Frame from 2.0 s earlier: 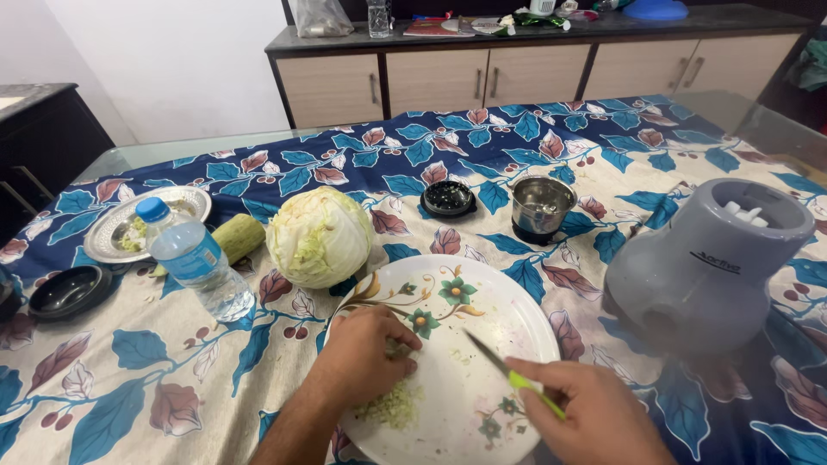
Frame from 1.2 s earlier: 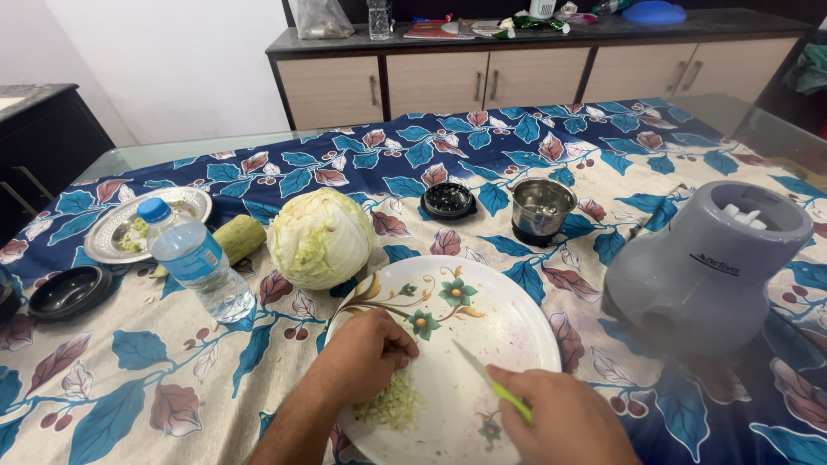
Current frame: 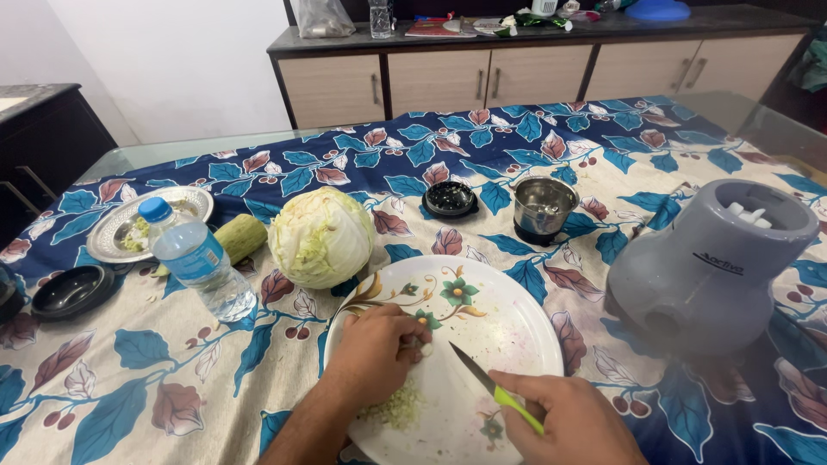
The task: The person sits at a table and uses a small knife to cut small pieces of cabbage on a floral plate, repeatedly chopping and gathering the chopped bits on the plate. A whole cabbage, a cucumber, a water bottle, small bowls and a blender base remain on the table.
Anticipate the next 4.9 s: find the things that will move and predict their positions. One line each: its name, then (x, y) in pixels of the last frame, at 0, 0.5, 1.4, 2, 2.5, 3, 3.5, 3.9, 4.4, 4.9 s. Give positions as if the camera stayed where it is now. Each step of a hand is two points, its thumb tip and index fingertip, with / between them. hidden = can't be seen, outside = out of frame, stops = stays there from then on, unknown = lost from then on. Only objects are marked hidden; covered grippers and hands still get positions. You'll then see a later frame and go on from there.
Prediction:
small knife with green handle: (498, 391) (486, 385) (474, 384) (463, 368) (495, 401) (481, 398) (497, 391) (505, 383) (479, 389) (464, 377)
left hand: (415, 357)/(424, 346) (426, 348)/(424, 342) (434, 353)/(424, 339) (432, 355)/(438, 338) (426, 357)/(445, 347) (416, 333)/(425, 331) (427, 353)/(436, 321) (429, 356)/(432, 339) (435, 357)/(427, 357) (433, 355)/(426, 353)
right hand: (506, 412)/(493, 371) (495, 406)/(475, 370) (487, 405)/(461, 365) (491, 405)/(461, 363) (509, 423)/(483, 388) (493, 420)/(472, 383) (503, 412)/(484, 373) (512, 405)/(496, 371) (489, 414)/(465, 367) (479, 404)/(455, 360)

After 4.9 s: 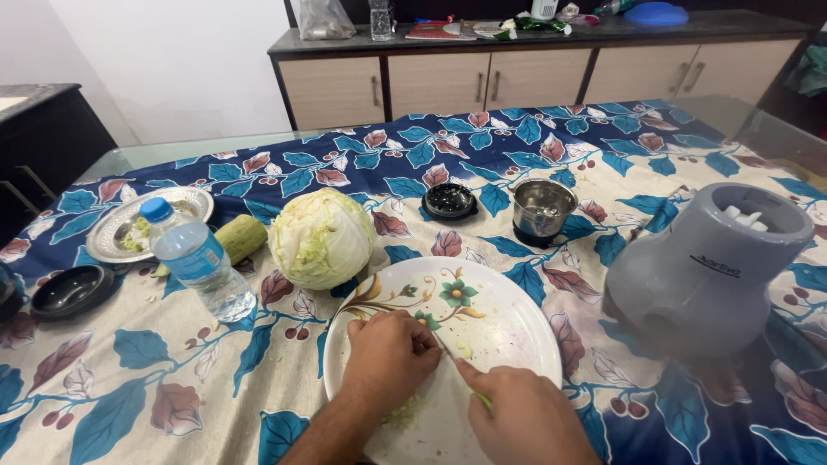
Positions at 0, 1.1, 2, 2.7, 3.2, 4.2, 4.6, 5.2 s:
small knife with green handle: (465, 377) (461, 372) (478, 387) (498, 394) (483, 401) (475, 398) (455, 375) (490, 404)
right hand: (480, 404)/(456, 360) (492, 416)/(465, 376) (500, 430)/(474, 382) (509, 415)/(492, 375) (490, 421)/(476, 379) (487, 419)/(468, 375) (488, 420)/(458, 381) (497, 424)/(481, 379)

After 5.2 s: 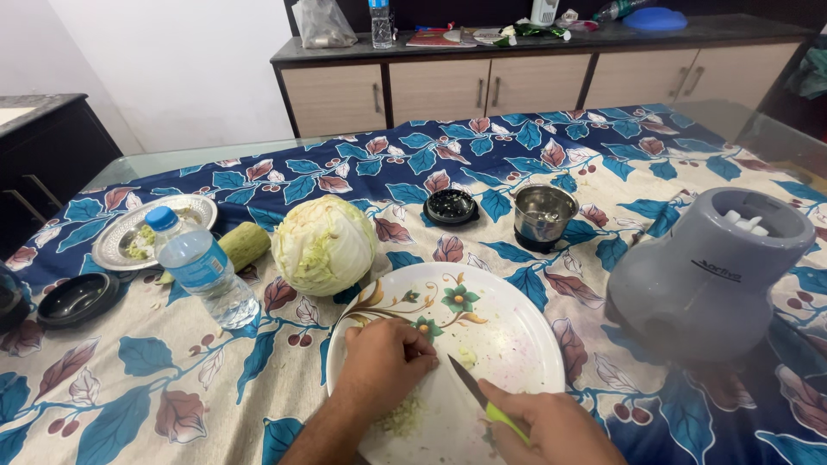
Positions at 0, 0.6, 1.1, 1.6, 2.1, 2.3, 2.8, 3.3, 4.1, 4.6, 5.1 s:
small knife with green handle: (488, 407) (467, 399) (484, 403) (476, 405) (454, 376) (451, 372) (493, 411) (510, 417) (492, 409) (477, 401) (454, 382)
left hand: (432, 367)/(424, 363) (433, 369)/(427, 366) (430, 371)/(427, 371) (431, 368)/(429, 365) (429, 366)/(422, 361) (428, 360)/(423, 352) (427, 362)/(430, 360) (423, 357)/(408, 352) (419, 359)/(427, 338) (430, 357)/(422, 344) (427, 359)/(416, 353)
right hand: (495, 427)/(479, 382) (488, 423)/(459, 379) (494, 429)/(474, 378) (489, 431)/(467, 383) (493, 420)/(459, 377) (492, 414)/(456, 376) (505, 428)/(479, 384) (521, 433)/(498, 396) (508, 429)/(484, 388) (492, 424)/(467, 380) (486, 424)/(457, 387)

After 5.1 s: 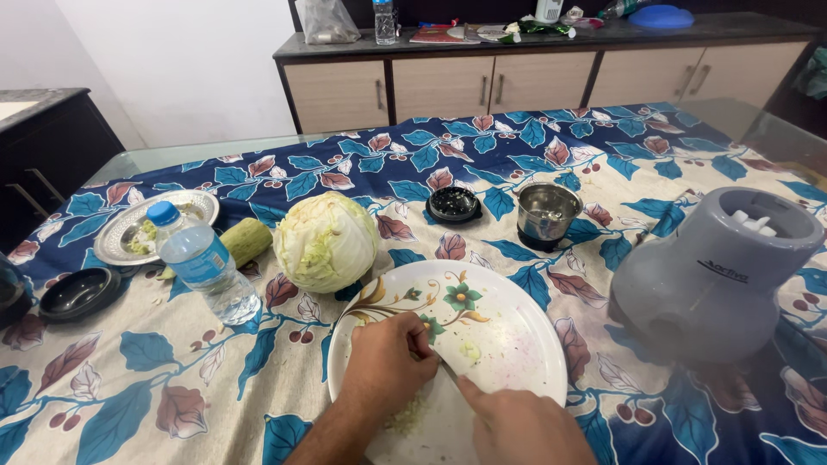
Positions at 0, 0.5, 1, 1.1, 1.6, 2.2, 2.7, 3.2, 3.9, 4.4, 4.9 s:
small knife with green handle: (457, 380) (478, 404) (466, 397) (461, 393) (478, 405) (464, 397) (499, 409) (450, 415) (469, 369) (511, 318) (527, 301)
left hand: (431, 357)/(420, 351) (436, 359)/(425, 352) (434, 364)/(427, 359) (435, 367)/(426, 362) (437, 367)/(430, 360) (436, 366)/(427, 361) (418, 359)/(421, 346) (386, 316)/(396, 311) (441, 370)/(447, 357) (395, 371)/(386, 373) (464, 367)/(486, 344)
right hand: (489, 422)/(461, 384) (497, 431)/(470, 383) (484, 421)/(458, 379) (480, 420)/(458, 379) (500, 434)/(469, 386) (493, 437)/(460, 391) (518, 430)/(488, 388) (470, 440)/(432, 392) (489, 380)/(474, 362) (528, 330)/(524, 315) (539, 313)/(542, 298)

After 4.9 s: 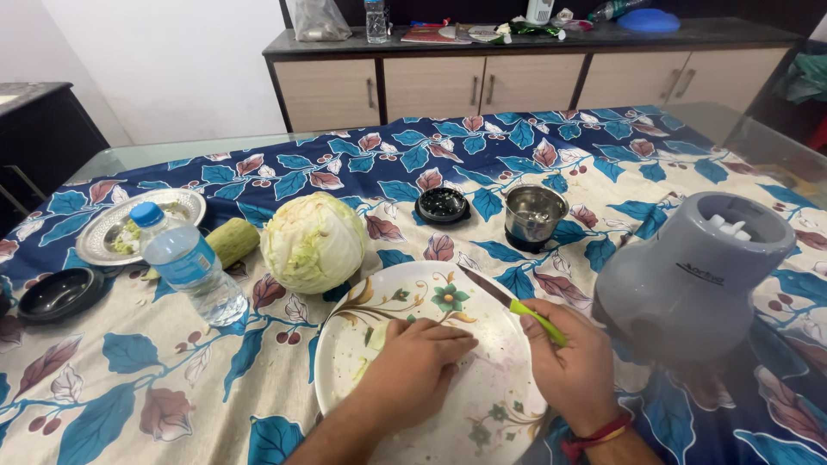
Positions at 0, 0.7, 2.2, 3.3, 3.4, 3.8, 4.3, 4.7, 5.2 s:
small knife with green handle: (513, 305) (488, 324) (491, 349) (506, 403) (511, 403) (489, 425) (470, 429) (455, 409) (476, 418)
small yellow-green cabbage piece: hidden hidden hidden (446, 367) (449, 367) (424, 370) hidden hidden hidden
left hand: (451, 371)/(473, 347) (412, 362)/(421, 350) (433, 378)/(436, 365) (444, 379)/(455, 364) (447, 381)/(458, 364) (421, 381)/(424, 369) (420, 380)/(417, 379) stops
right hand: (525, 316)/(528, 302) (505, 336)/(501, 324) (507, 362)/(497, 344) (516, 426)/(503, 383) (520, 426)/(509, 382) (501, 446)/(480, 401) (479, 452)/(459, 409) (470, 448)/(448, 404) (482, 438)/(471, 402)

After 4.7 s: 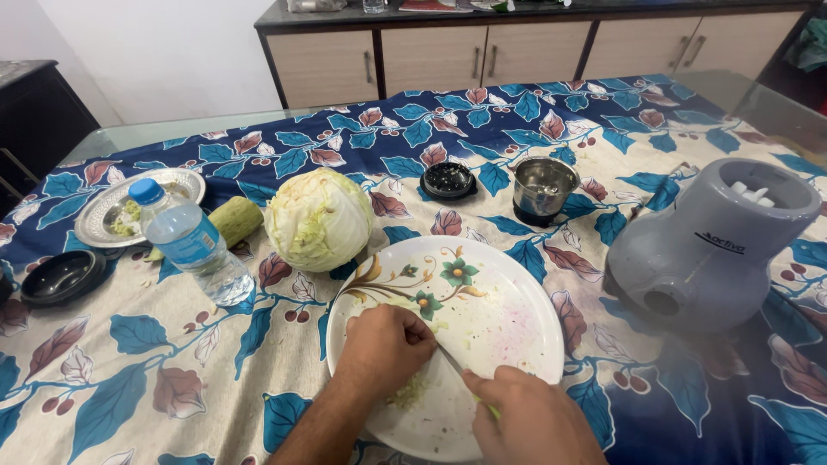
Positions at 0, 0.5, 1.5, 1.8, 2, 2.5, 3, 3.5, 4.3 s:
small knife with green handle: (468, 378) (490, 387) (500, 389) (497, 384) (493, 382) (483, 380) (510, 379) (522, 378) (499, 390)
small yellow-green cabbage piece: hidden hidden hidden hidden hidden hidden hidden (459, 338) (440, 344)
left hand: (429, 347)/(424, 344) (427, 351)/(426, 348) (425, 350)/(433, 344) (434, 344)/(437, 334) (436, 343)/(432, 341) (436, 347)/(430, 341) (425, 350)/(435, 343) (452, 352)/(463, 334) (428, 349)/(444, 341)
right hand: (484, 416)/(461, 374) (496, 406)/(484, 371) (508, 408)/(488, 381) (503, 403)/(484, 365) (500, 403)/(479, 363) (498, 400)/(474, 366) (523, 396)/(496, 365) (531, 395)/(507, 364) (506, 407)/(482, 373)

